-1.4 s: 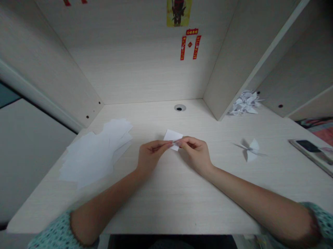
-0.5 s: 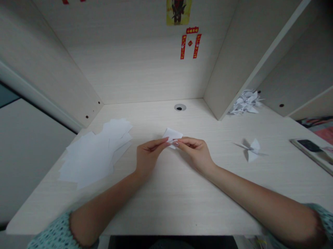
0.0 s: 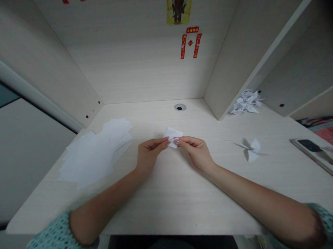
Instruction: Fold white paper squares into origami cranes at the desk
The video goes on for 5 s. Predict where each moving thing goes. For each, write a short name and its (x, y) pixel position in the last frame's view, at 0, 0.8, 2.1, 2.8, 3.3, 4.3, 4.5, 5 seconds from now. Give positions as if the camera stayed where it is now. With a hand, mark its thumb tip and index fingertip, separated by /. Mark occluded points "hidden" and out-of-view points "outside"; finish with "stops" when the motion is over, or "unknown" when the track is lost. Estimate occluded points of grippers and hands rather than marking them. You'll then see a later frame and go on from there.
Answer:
left hand: (169, 143)/(167, 139) (168, 143)/(167, 137) (172, 145)/(159, 144) (171, 144)/(158, 146) (170, 142)/(160, 141) (172, 147)/(167, 135) (171, 146)/(169, 135) (170, 145)/(169, 139)
right hand: (177, 142)/(176, 140) (177, 140)/(177, 139) (176, 142)/(182, 143) (176, 143)/(186, 139) (178, 140)/(186, 138) (177, 140)/(174, 137) (181, 137)/(175, 136) (178, 142)/(172, 138)

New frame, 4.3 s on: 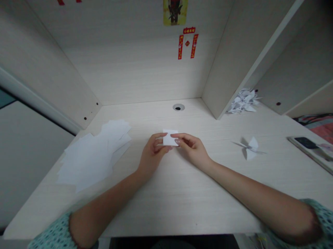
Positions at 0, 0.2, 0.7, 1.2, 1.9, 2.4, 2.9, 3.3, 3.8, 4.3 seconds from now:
left hand: (171, 147)/(166, 135) (170, 146)/(167, 136) (168, 146)/(168, 140) (167, 145)/(167, 143) (167, 144)/(166, 143) (168, 143)/(167, 142) (167, 142)/(165, 142) (169, 144)/(165, 144) (169, 143)/(165, 145) (169, 143)/(159, 145)
right hand: (176, 141)/(172, 138) (179, 137)/(174, 137) (177, 142)/(171, 139) (173, 147)/(169, 141) (173, 147)/(173, 144) stops

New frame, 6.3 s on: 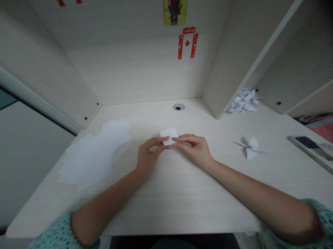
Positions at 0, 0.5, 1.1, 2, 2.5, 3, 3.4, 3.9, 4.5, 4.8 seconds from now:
folded white origami paper: (169, 136) (168, 135) (168, 135) (167, 134) (168, 135) (172, 138) (168, 136) (170, 148) (170, 141) (170, 143)
left hand: (168, 146)/(168, 138) (168, 142)/(169, 141) (167, 142)/(167, 139) (167, 142)/(166, 139) (166, 141)/(155, 145) (169, 142)/(157, 146) (165, 139)/(153, 141) (167, 146)/(166, 134) (167, 145)/(168, 137) (165, 144)/(167, 140)

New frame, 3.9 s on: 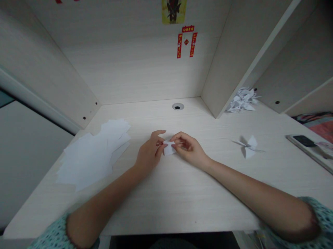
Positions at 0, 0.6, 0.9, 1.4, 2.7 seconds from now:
folded white origami paper: (169, 147) (169, 140) (169, 142) (171, 139) (173, 135)
left hand: (166, 145)/(165, 133) (167, 144)/(167, 136) (164, 143)/(167, 139) (167, 145)/(168, 142) (167, 141)/(165, 138)
right hand: (173, 146)/(171, 142) (176, 142)/(171, 134) (172, 148)/(169, 138) (174, 145)/(174, 143) (175, 141)/(174, 139)

